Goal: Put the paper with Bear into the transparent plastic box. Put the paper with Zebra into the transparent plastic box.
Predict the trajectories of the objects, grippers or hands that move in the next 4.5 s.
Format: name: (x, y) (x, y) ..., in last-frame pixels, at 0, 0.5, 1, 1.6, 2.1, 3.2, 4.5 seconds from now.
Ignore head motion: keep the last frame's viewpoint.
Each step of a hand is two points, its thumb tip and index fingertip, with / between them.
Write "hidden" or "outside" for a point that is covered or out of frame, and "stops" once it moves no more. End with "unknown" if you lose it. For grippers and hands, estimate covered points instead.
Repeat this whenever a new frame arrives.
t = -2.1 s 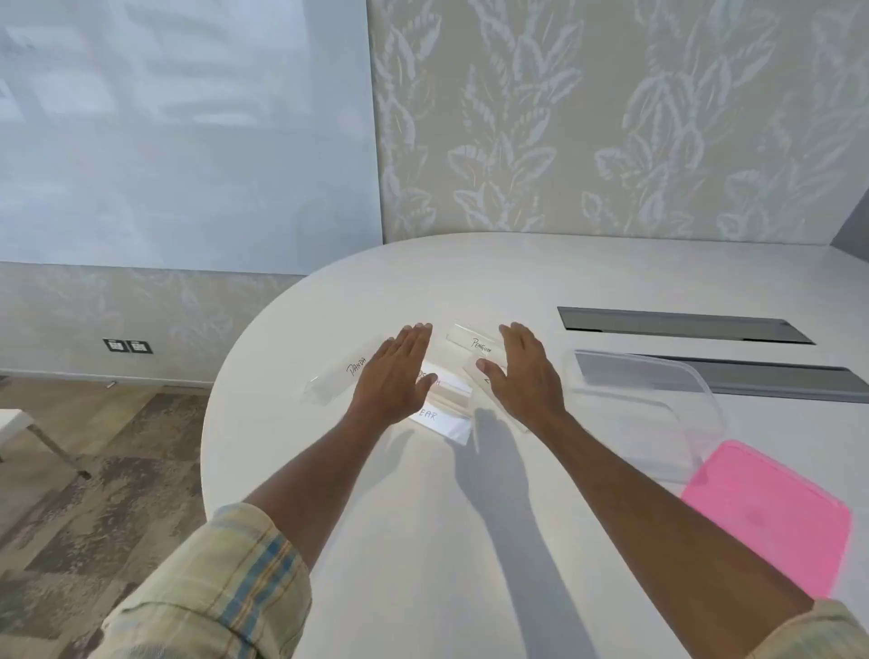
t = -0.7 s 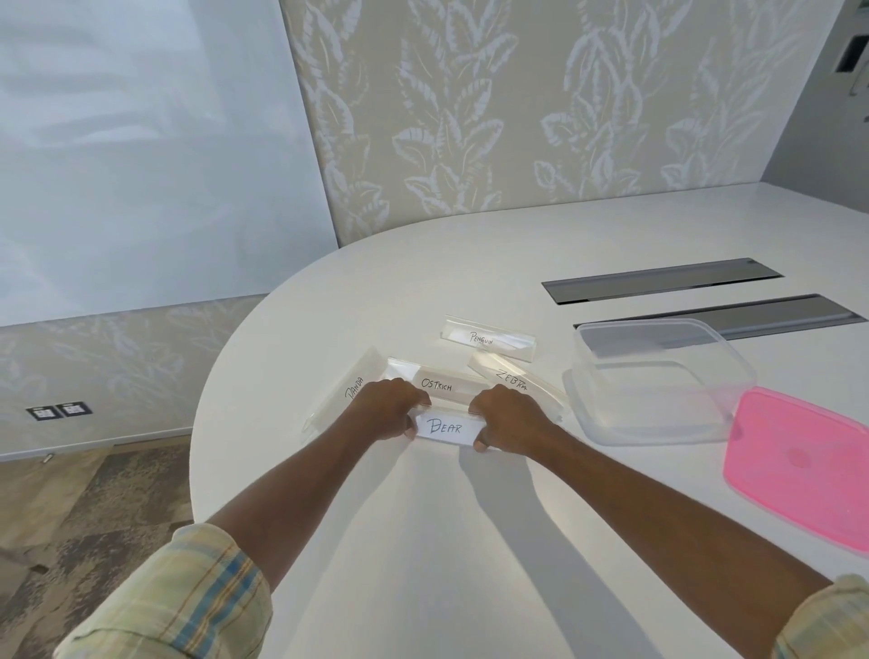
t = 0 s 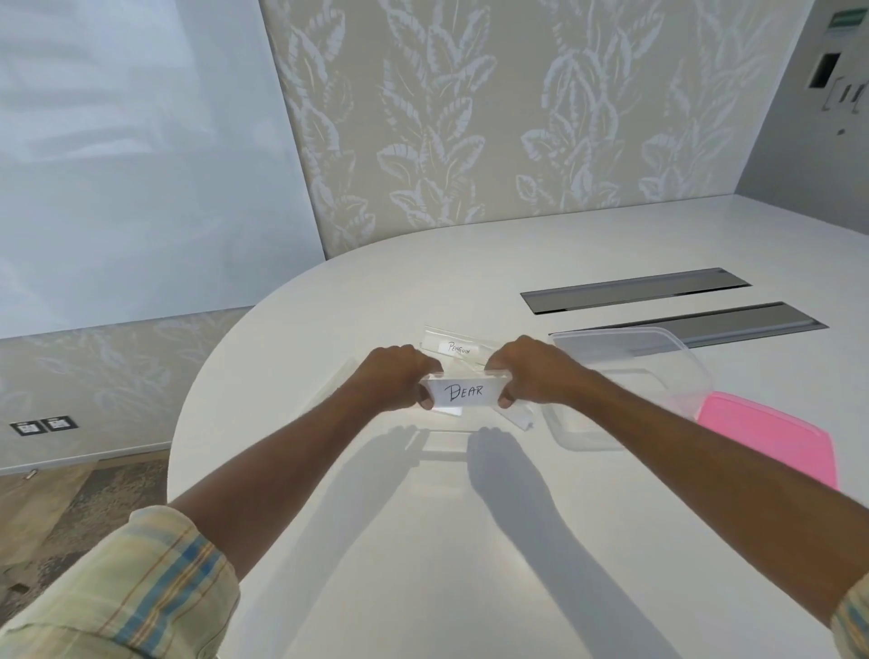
Bear paper label: (464, 391) (575, 335) (634, 342) (618, 372) stops
Zebra paper label: (513, 412) (513, 412) (513, 412) (513, 412) (513, 412) (513, 412) (488, 385)
left hand: (424, 396)/(438, 373) (530, 344)/(538, 316) (591, 353)/(589, 330) (576, 379)/(580, 353) (575, 385)/(578, 360) (502, 344)/(506, 339) (454, 374)/(478, 366)
right hand: (510, 404)/(496, 374) (619, 351)/(600, 326) (673, 358)/(649, 332) (654, 381)/(632, 357) (652, 385)/(631, 363) (549, 338)/(546, 323) (520, 402)/(515, 394)

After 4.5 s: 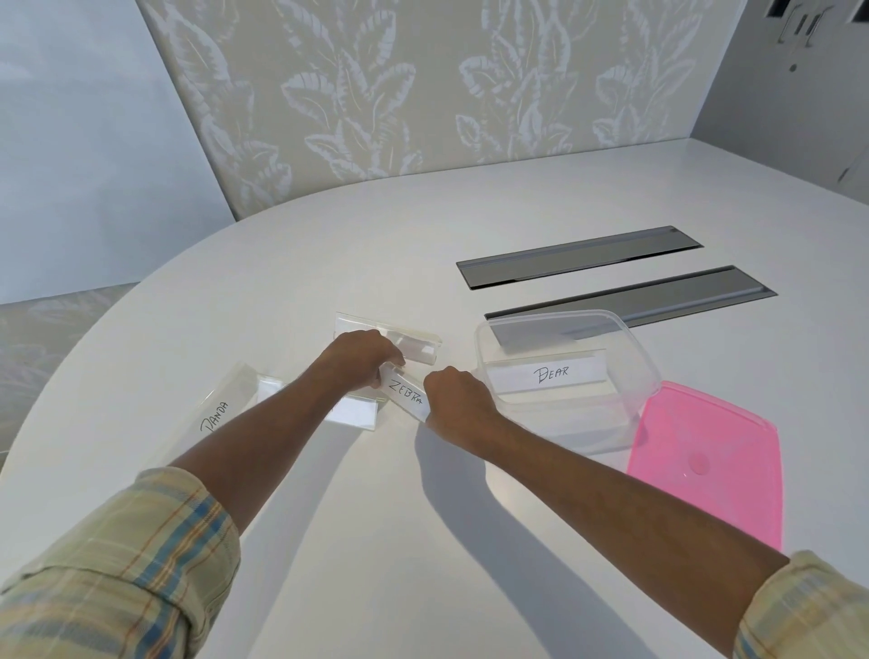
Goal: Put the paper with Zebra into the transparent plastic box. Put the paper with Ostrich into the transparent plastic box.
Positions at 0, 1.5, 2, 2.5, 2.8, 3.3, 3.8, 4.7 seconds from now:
Zebra paper label: (405, 391) (539, 329) (573, 358) (559, 392) (559, 404) stops
left hand: (368, 376)/(399, 361) (472, 330)/(497, 307) (522, 366)/(519, 338) (515, 395)/(518, 374) (513, 403)/(512, 388) (524, 401)/(523, 381) (489, 321)/(478, 326) (259, 391)/(277, 365)
right hand: (442, 410)/(437, 400) (601, 352)/(580, 320) (630, 366)/(603, 338) (610, 392)/(584, 369) (609, 404)/(583, 378) (610, 393)/(586, 382) (564, 328)/(561, 328) (340, 403)/(347, 378)

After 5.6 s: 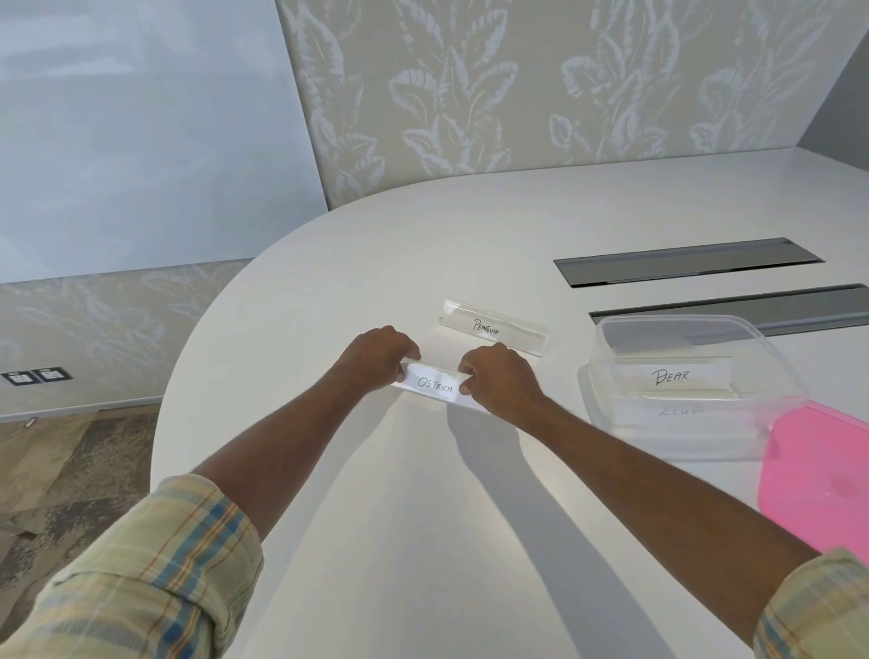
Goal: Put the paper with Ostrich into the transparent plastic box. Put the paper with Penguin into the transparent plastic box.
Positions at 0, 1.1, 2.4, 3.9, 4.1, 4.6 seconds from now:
Ostrich paper label: (436, 385) (542, 344) (693, 361) (682, 369) stops
left hand: (390, 370)/(415, 354) (469, 332)/(499, 321) (638, 360)/(645, 338) (506, 313)/(511, 305) (482, 314)/(487, 304) (459, 318)/(467, 291)
right hand: (470, 388)/(467, 377) (586, 334)/(573, 318) (734, 356)/(717, 345) (607, 303)/(609, 300) (574, 306)/(576, 300) (518, 337)/(527, 315)

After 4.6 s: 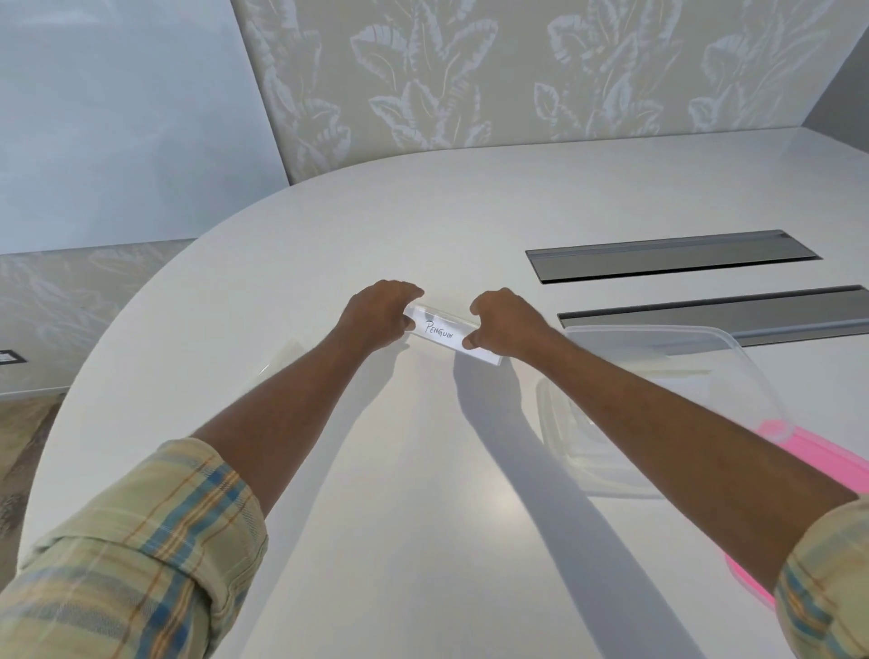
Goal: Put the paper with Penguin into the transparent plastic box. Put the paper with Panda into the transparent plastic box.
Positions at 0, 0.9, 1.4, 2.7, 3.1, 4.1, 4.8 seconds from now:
Penguin paper label: (444, 330) (439, 335) (469, 316) (670, 417) (658, 428) (661, 446) (661, 446)
left hand: (406, 321)/(417, 289) (385, 322)/(406, 319) (406, 306)/(425, 291) (617, 410)/(619, 377) (600, 416)/(605, 397) (576, 333)/(556, 338) (244, 400)/(229, 371)
right hand: (470, 345)/(483, 318) (491, 341)/(484, 322) (528, 321)/(513, 294) (732, 422)/(708, 386) (713, 427)/(689, 400) (656, 358)/(656, 359) (359, 363)/(361, 364)

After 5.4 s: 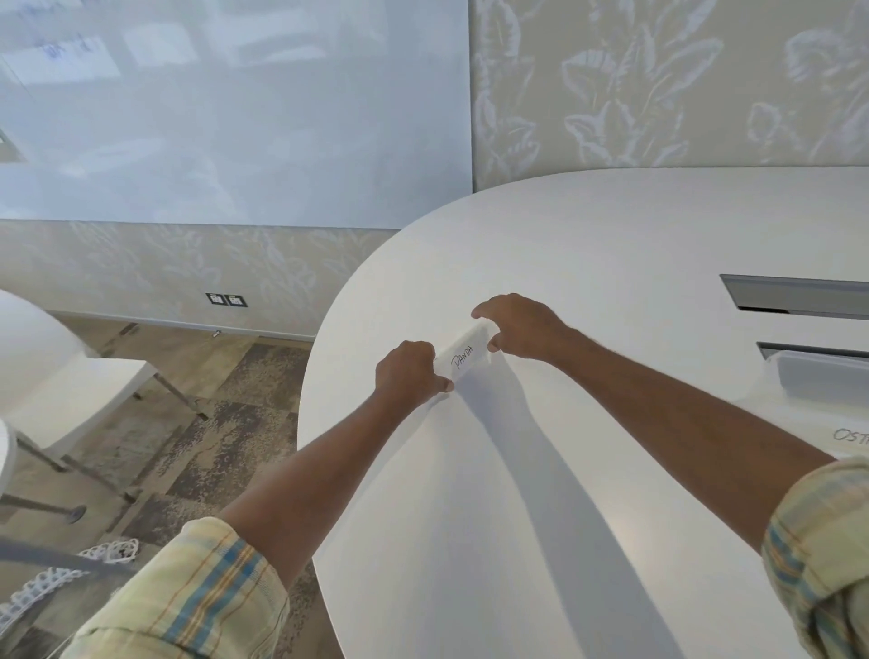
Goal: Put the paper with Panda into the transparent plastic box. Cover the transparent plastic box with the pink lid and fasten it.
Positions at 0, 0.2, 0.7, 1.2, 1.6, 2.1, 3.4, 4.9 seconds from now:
Panda paper label: (463, 355) (460, 356) (459, 357) (487, 349) (568, 335) (753, 349) outside (862, 430)
left hand: (447, 388)/(426, 370) (438, 390)/(427, 370) (430, 381)/(425, 365) (442, 364)/(452, 343) (509, 344)/(527, 323) (686, 352)/(709, 328) (804, 419)/(825, 384) outside
right hand: (495, 345)/(478, 314) (492, 343)/(470, 325) (496, 344)/(476, 340) (535, 345)/(517, 335) (616, 340)/(602, 318) (831, 369)/(806, 329) outside outside

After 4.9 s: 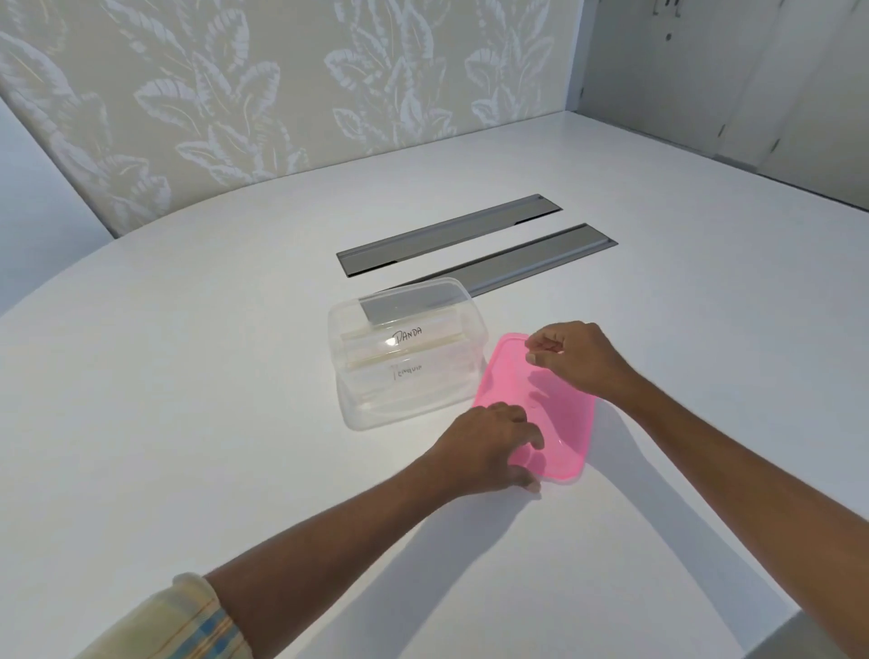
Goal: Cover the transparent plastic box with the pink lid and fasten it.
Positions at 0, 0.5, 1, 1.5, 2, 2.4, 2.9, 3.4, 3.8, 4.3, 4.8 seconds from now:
pink plastic lid: (538, 405) (533, 403) (543, 379) (557, 347) (500, 315) (449, 310) (421, 317) (415, 324) stops
left hand: (540, 485)/(537, 445) (531, 463)/(536, 469) (529, 411)/(546, 412) (484, 338)/(501, 335) (394, 297)/(405, 298) (337, 289)/(345, 299) (323, 302)/(328, 313) (321, 317)/(325, 331) (322, 317)/(330, 330) (320, 311)/(327, 318) (317, 314)/(322, 334)
right hand: (531, 362)/(531, 352) (536, 395)/(541, 388) (560, 335)/(578, 354) (645, 263)/(609, 295) (565, 277)/(557, 283) (507, 273)/(511, 277) (467, 278)/(477, 286) (455, 284)/(469, 293) (455, 284)/(468, 298) (455, 279)/(462, 292) (453, 276)/(459, 289)

